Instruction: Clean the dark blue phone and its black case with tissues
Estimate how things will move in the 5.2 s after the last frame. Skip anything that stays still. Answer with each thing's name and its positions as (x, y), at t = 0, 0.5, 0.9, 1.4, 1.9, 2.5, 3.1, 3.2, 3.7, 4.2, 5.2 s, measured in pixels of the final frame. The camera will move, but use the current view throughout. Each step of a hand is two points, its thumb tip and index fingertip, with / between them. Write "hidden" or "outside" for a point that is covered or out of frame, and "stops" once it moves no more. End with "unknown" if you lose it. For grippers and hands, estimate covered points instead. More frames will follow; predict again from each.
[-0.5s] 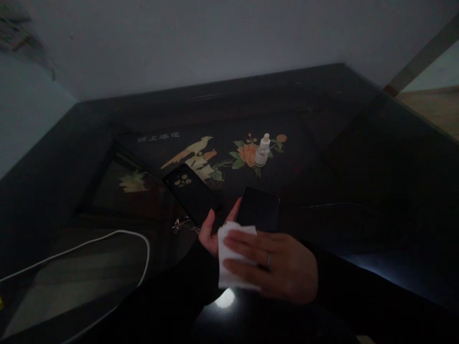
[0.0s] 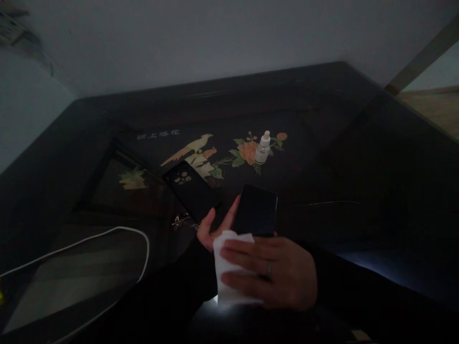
dark blue phone: (251, 237) (251, 236) (252, 235) (247, 229) (245, 230) (244, 229) (242, 226) (241, 229) (245, 230) (248, 232) (251, 236)
folded white tissue: (235, 269) (239, 267) (251, 223) (253, 220) (252, 228) (246, 273) (258, 222) (265, 207) (268, 200) (270, 197) (262, 204)
left hand: (215, 209)/(244, 201) (214, 210)/(244, 200) (216, 208)/(243, 198) (215, 205)/(239, 196) (215, 206)/(240, 196) (214, 204)/(239, 192) (214, 208)/(236, 195) (214, 209)/(234, 197) (218, 208)/(239, 196) (220, 208)/(240, 195) (222, 209)/(244, 200)
right hand: (248, 282)/(228, 267) (251, 279)/(231, 261) (259, 247)/(242, 229) (260, 246)/(244, 227) (259, 255)/(243, 234) (260, 298)/(239, 268) (264, 259)/(248, 238) (268, 232)/(254, 216) (270, 224)/(256, 208) (269, 222)/(256, 205) (263, 235)/(250, 217)

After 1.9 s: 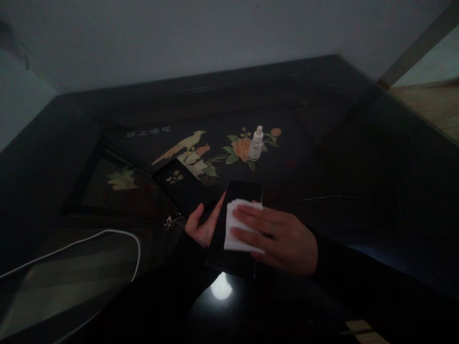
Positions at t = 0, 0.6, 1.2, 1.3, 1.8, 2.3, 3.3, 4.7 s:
dark blue phone: (237, 228) (236, 227) (234, 225) (234, 227) (238, 229) (240, 231) (244, 235) (250, 246)
folded white tissue: (244, 226) (238, 275) (251, 220) (257, 203) (261, 196) (263, 193) (255, 201) (254, 203)
left hand: (205, 205)/(232, 193) (203, 203)/(231, 189) (204, 206)/(228, 192) (204, 207)/(226, 194) (208, 206)/(231, 193) (210, 207)/(233, 193) (212, 208)/(237, 197) (211, 209)/(244, 202)
right hand: (252, 255)/(235, 233) (252, 301)/(230, 269) (257, 260)/(239, 237) (261, 231)/(247, 213) (263, 222)/(249, 205) (261, 219)/(249, 202) (256, 233)/(242, 215) (257, 236)/(242, 215)

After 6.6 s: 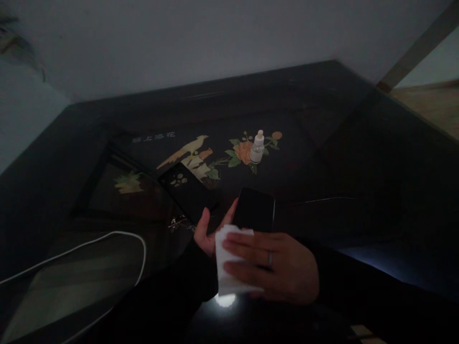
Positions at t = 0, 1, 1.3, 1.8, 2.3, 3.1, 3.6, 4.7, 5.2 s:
dark blue phone: (250, 240) (246, 232) (242, 238) (239, 237) (236, 233) (235, 241) (237, 245) (239, 249) hidden
folded white tissue: (237, 260) (236, 282) (256, 201) (257, 204) (260, 205) (270, 201) (279, 178) (218, 245) (234, 217)
left hand: (209, 210)/(244, 205) (205, 208)/(240, 198) (206, 208)/(238, 201) (207, 206)/(237, 198) (205, 206)/(233, 197) (219, 216)/(250, 213) (213, 242)/(241, 207) (224, 265)/(204, 232) unknown
right hand: (249, 285)/(230, 259) (251, 313)/(230, 278) (258, 229)/(245, 213) (260, 229)/(248, 213) (264, 227)/(251, 212) (278, 208)/(260, 188) (282, 183)/(275, 173) (224, 278)/(200, 239) (234, 259)/(210, 227)

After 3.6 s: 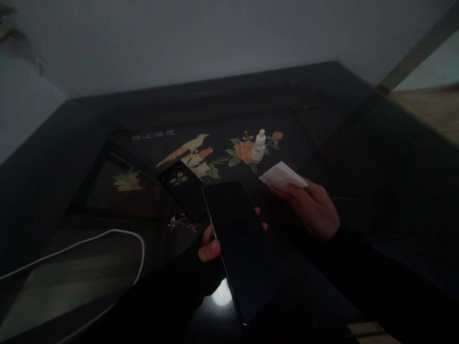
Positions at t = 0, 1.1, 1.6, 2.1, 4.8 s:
folded white tissue: (283, 178) (222, 243) (238, 216) (227, 254) (255, 230)
left hand: (218, 240)/(245, 206) (229, 264)/(206, 231) unknown
right hand: (286, 182)/(279, 173) (228, 276)/(203, 237) (238, 257)/(214, 225) (242, 280)/(211, 249) (269, 244)/(242, 222)

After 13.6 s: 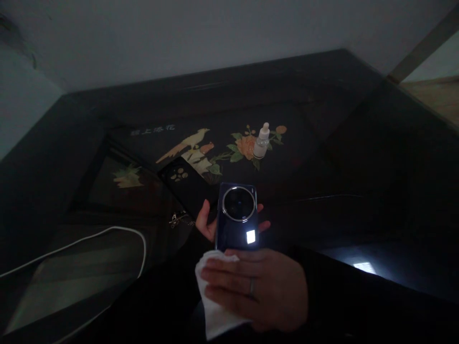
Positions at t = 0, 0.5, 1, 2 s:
dark blue phone: (237, 233) (233, 231) (225, 229) (223, 224)
folded white tissue: (222, 292) (230, 258) (236, 245) (243, 238)
left hand: (206, 199)/(243, 195) (206, 197)/(242, 193) (201, 197)/(236, 192) (197, 197)/(232, 190)
right hand: (239, 311)/(210, 280) (240, 291)/(216, 261) (245, 282)/(223, 251) (253, 273)/(233, 242)

